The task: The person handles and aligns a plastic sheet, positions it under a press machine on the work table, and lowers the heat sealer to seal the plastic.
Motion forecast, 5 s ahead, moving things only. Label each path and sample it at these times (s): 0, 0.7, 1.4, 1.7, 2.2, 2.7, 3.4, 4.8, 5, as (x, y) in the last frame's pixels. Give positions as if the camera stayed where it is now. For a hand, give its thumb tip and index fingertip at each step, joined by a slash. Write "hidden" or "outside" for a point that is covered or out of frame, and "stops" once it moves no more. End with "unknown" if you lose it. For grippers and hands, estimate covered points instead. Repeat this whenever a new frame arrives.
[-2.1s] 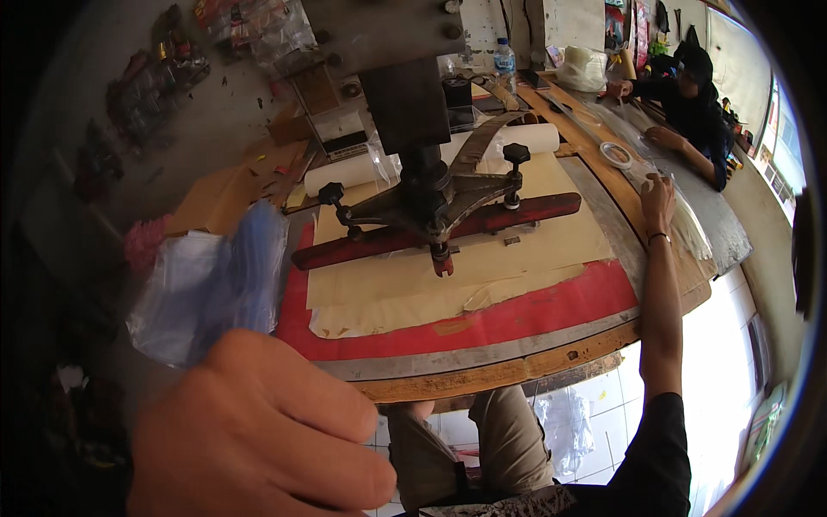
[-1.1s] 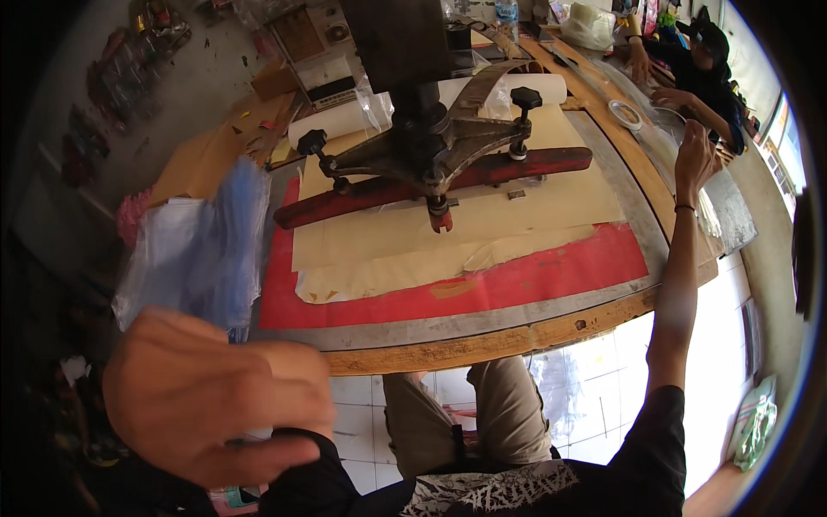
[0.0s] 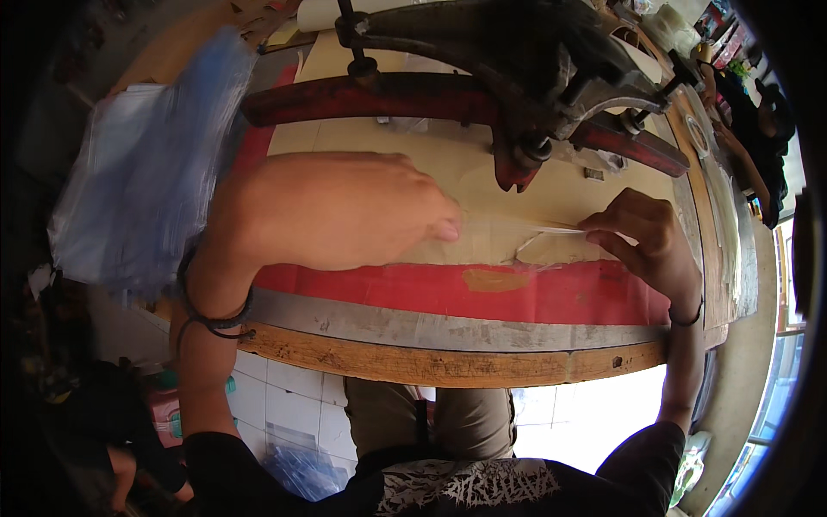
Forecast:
clear plastic strip: (530, 227) (527, 200) (545, 207) (540, 215) (534, 214) (537, 205) (545, 206) (548, 188) (548, 192)
left hand: (424, 234)/(421, 230) (422, 188)/(434, 183) (448, 174)/(469, 165) (438, 188)/(461, 179) (438, 175)/(452, 171) (455, 177)/(462, 169) (448, 185)/(464, 171) stops
right hand: (599, 240)/(594, 224) (597, 222)/(593, 213) (603, 213)/(594, 198) (599, 220)/(594, 208) (598, 227)/(590, 216) (595, 224)/(593, 212) (596, 223)/(595, 212) (595, 195)/(597, 190) (591, 198)/(595, 192)

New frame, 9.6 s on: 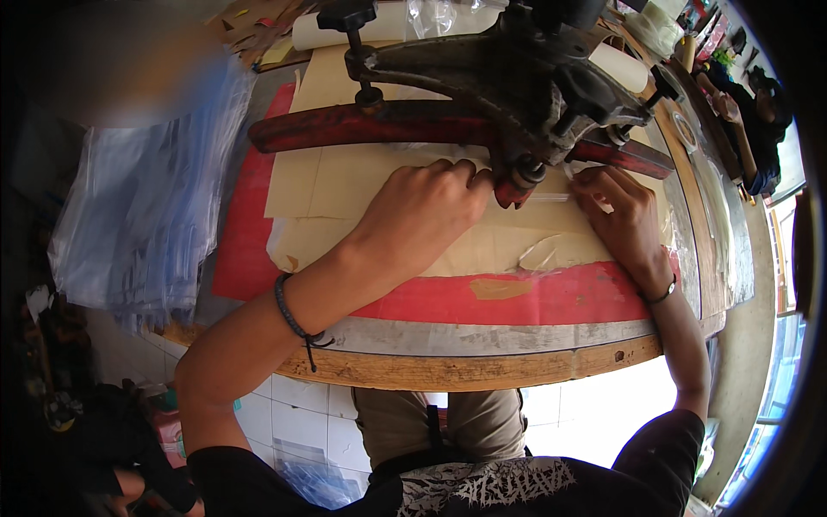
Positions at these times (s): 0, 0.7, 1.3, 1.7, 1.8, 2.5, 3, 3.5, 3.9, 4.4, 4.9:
right hand: (584, 192)/(585, 186) (584, 193)/(584, 187) (585, 193)/(585, 186) (586, 192)/(585, 186) (586, 192)/(585, 185) (582, 194)/(584, 187) (583, 192)/(584, 186) (582, 257)/(580, 256) (483, 378)/(486, 370) (491, 381)/(492, 373) (494, 375)/(491, 370)

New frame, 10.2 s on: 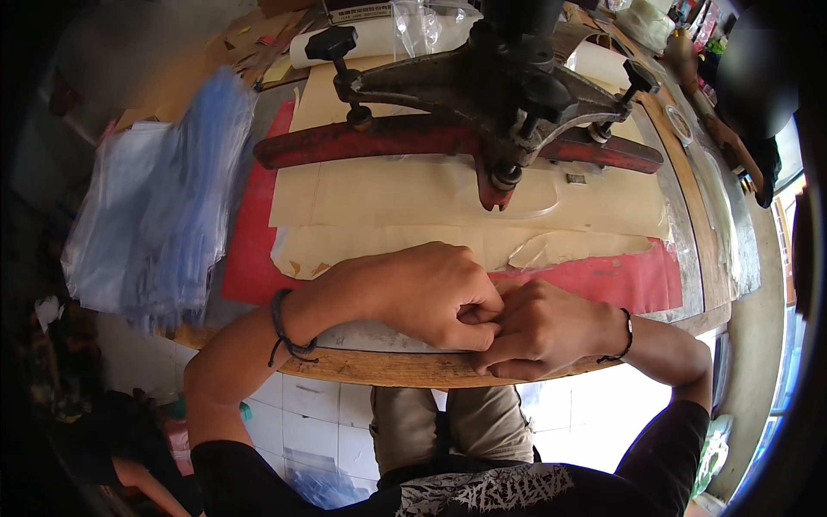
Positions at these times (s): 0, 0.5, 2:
left hand: (484, 337)/(459, 329) (485, 321)/(468, 318) (420, 163)/(417, 157)
right hand: (487, 366)/(484, 363) (489, 349)/(487, 351) (603, 169)/(596, 166)

